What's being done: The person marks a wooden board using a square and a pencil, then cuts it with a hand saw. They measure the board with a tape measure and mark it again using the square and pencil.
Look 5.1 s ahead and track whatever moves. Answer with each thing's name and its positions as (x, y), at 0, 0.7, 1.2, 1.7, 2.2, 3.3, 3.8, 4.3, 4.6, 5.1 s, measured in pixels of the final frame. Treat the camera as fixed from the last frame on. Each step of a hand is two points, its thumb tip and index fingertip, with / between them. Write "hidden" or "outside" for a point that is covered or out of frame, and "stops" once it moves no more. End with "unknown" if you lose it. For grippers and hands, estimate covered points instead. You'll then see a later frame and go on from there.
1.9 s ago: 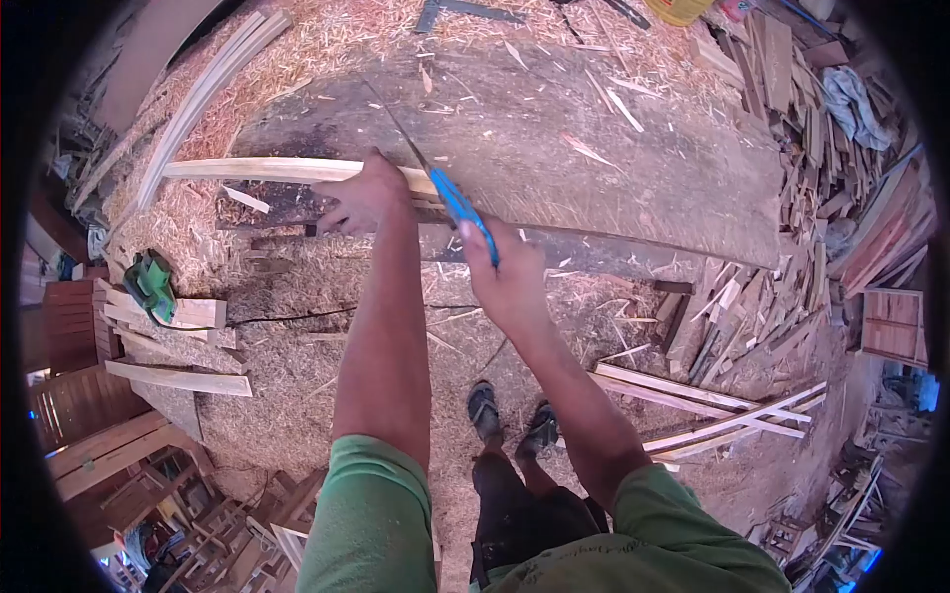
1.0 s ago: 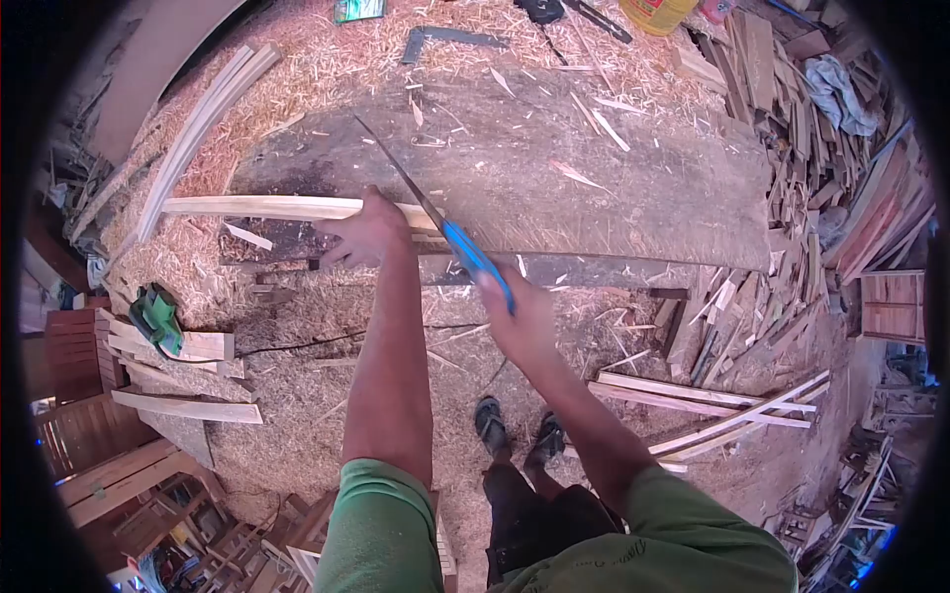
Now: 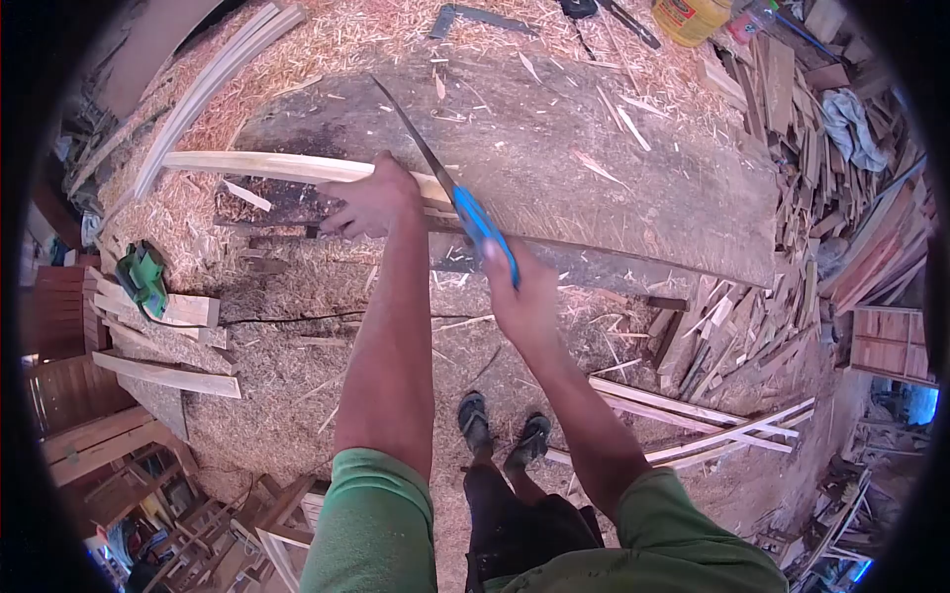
hand saw with blue handle: (444, 178) (501, 279) (506, 290) (509, 296) (504, 292) (513, 312) (507, 310) (508, 304) (468, 226) (475, 240)
right hand: (489, 250)/(489, 237) (552, 367)/(552, 340) (558, 374)/(555, 347) (554, 377)/(555, 345) (550, 372)/(553, 342) (559, 393)/(558, 364) (553, 389)/(553, 359) (545, 369)/(547, 338) (512, 313)/(517, 290) (519, 323)/(524, 296)

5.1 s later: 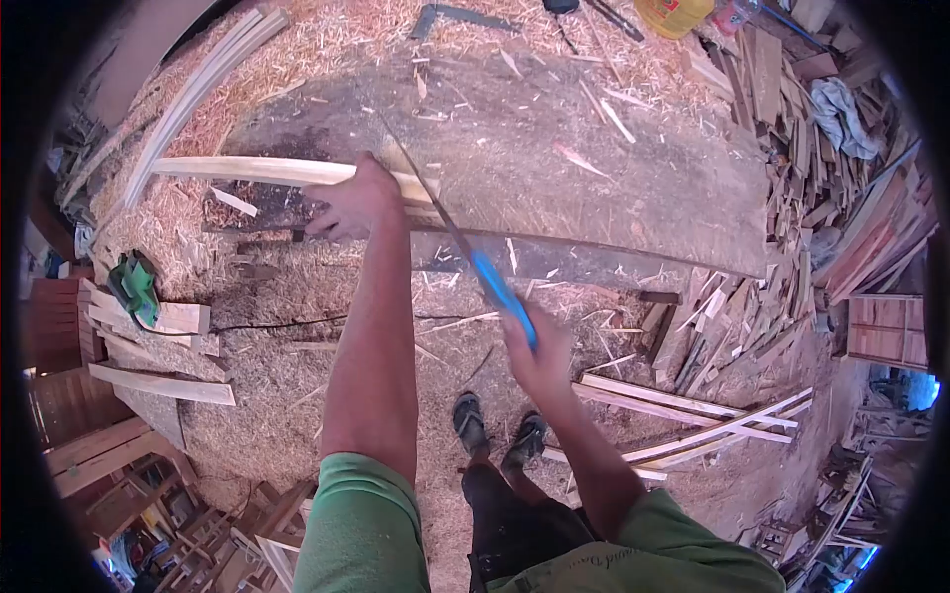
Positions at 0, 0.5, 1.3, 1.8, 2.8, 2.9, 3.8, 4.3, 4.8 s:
hand saw with blue handle: (457, 237) (471, 259) (439, 206) (426, 185) (426, 184) (428, 185) (425, 182) stops
right hand: (504, 320)/(509, 292) (516, 337)/(519, 308) (478, 283)/(485, 254) (461, 263)/(470, 236) (461, 263)/(472, 236) (467, 268)/(475, 242) (458, 256)/(468, 230) (456, 256)/(464, 231) (457, 247)/(465, 224)

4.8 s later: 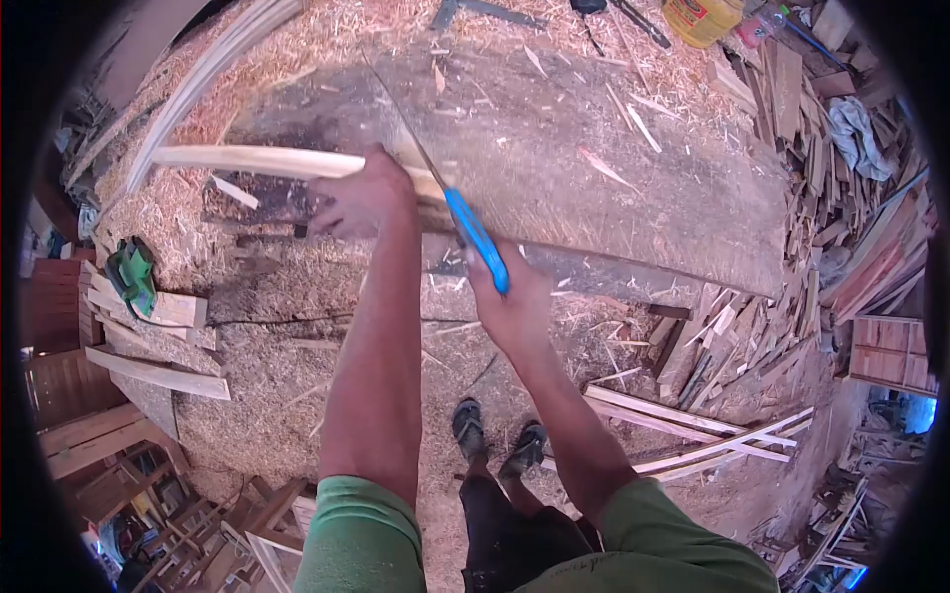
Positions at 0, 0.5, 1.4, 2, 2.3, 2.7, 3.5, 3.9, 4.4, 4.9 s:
hand saw with blue handle: (438, 178) (450, 202) (462, 228) (450, 201) (502, 304) (523, 337) (445, 194) (437, 178) (431, 169) (439, 184)
right hand: (472, 255)/(482, 229) (486, 291)/(497, 263) (503, 312)/(510, 284) (488, 289)/(497, 261) (536, 381)/(544, 352) (542, 396)/(553, 363) (488, 293)/(496, 266) (469, 262)/(477, 231) (472, 262)/(483, 239) (482, 285)/(493, 257)

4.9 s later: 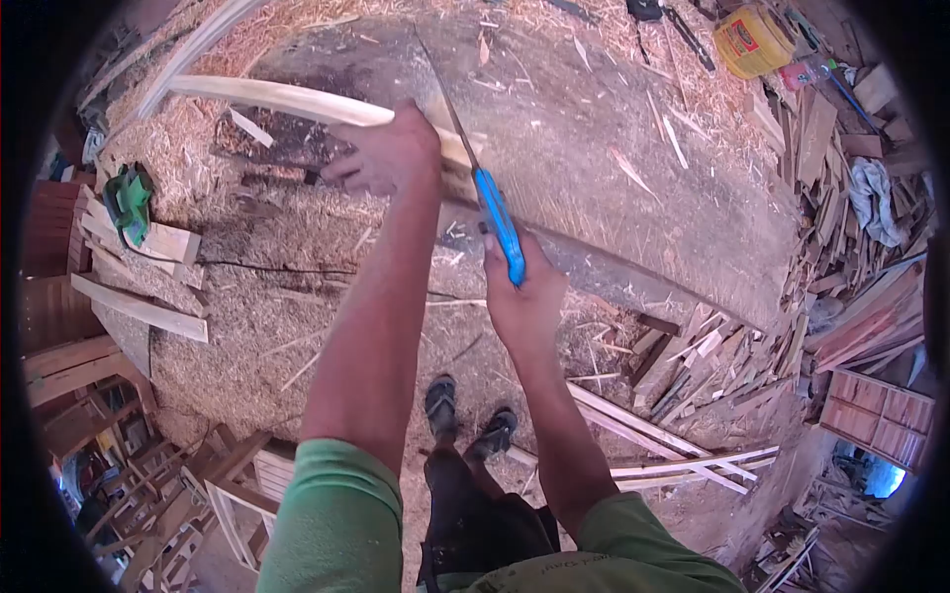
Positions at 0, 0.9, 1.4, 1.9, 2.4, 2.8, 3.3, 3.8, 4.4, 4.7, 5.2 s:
hand saw with blue handle: (469, 153) (480, 189) (477, 179) (477, 179) (464, 138) (492, 243) (496, 239) (499, 246) (473, 187) (493, 264) (607, 290)
long pale wooden board: (324, 107) (326, 107) (326, 106) (324, 108) (323, 106) (324, 108) (331, 107) (328, 109) (308, 111) (305, 115) (296, 101)
left hand: (405, 107)/(327, 137) (405, 106)/(324, 134) (405, 101)/(327, 133) (404, 104)/(326, 131) (402, 109)/(324, 136) (404, 102)/(326, 135) (405, 105)/(326, 136) (405, 106)/(327, 139) (405, 106)/(323, 132) (402, 105)/(327, 131) (378, 82)/(333, 123)
right hand: (494, 262)/(509, 237) (499, 272)/(510, 254) (497, 262)/(510, 235) (496, 265)/(510, 234) (485, 239)/(499, 220) (510, 328)/(522, 299) (509, 325)/(524, 306) (520, 332)/(530, 305) (499, 277)/(507, 247) (522, 367)/(535, 337) (693, 389)/(673, 424)

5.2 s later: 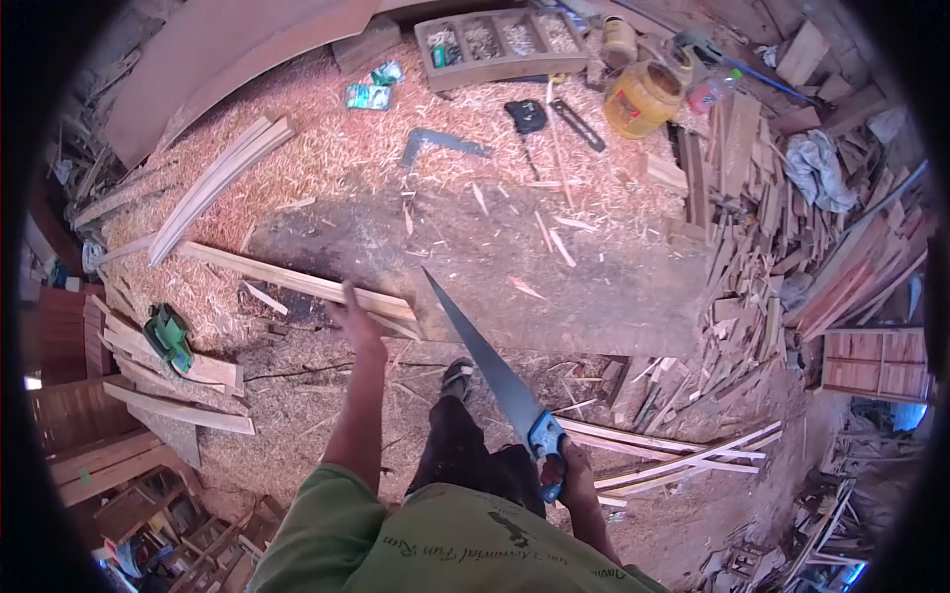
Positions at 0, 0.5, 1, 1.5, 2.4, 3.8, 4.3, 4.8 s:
hand saw with blue handle: (505, 385) (570, 478) (590, 566) (631, 562) (596, 499) (536, 273) (441, 220) (454, 315)
left hand: (346, 282)/(325, 296) (510, 353)/(550, 340) (660, 553)/(632, 557) (685, 545)/(690, 543) (551, 363)/(580, 351) (412, 130)/(431, 155) (295, 178)/(324, 157) (309, 215)/(317, 206)
right hand: (569, 434)/(560, 455) (596, 503)/(582, 504) (613, 549)/(600, 535) (622, 551)/(613, 549) (614, 526)/(600, 519) (622, 355)/(623, 340) (555, 274)/(545, 255) (560, 478)/(565, 406)

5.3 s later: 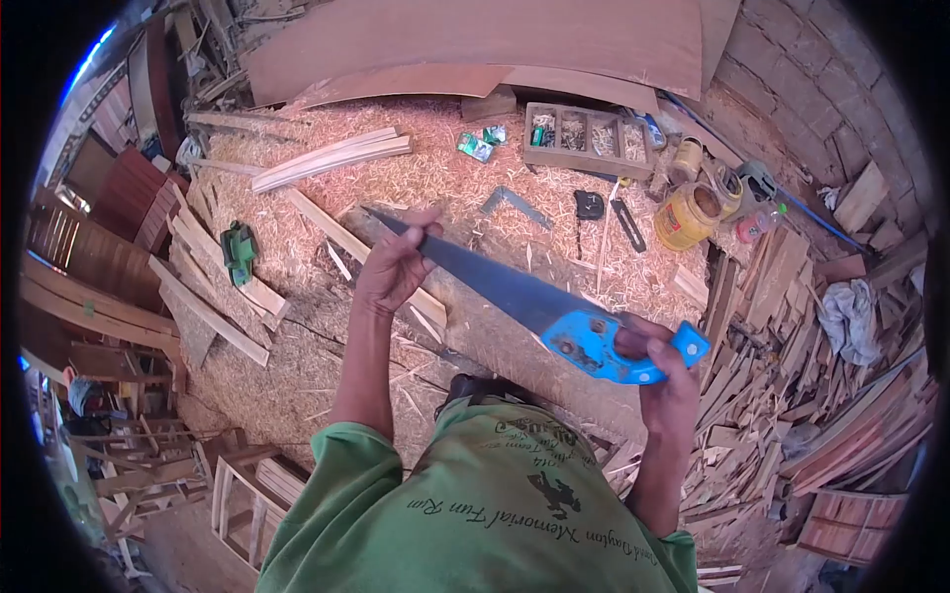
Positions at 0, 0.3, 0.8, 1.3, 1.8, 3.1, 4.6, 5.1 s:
hand saw with blue handle: (531, 302) (528, 309) (534, 302) (503, 221) (453, 223) (489, 230) (478, 198) (478, 198)
long pale wooden board: (356, 249) (356, 249) (356, 249) (356, 249) (356, 249) (356, 249) (452, 287) (453, 288)
black tape measure: (589, 205) (589, 205) (589, 205) (589, 205) (589, 205) (589, 205) (633, 360) (509, 351)
left hand: (410, 227)/(433, 212) (470, 237)/(470, 246) (479, 239)/(483, 248) (448, 157)/(467, 161) (414, 164)/(428, 157) (428, 187)/(427, 201) (479, 318)/(491, 302) (518, 336)/(515, 347)
right hand: (652, 346)/(633, 322) (615, 367)/(605, 343) (625, 370)/(611, 348) (547, 272)/(553, 250) (411, 240)/(442, 201) (541, 264)/(536, 258) (656, 356)/(648, 336) (489, 355)/(497, 339)

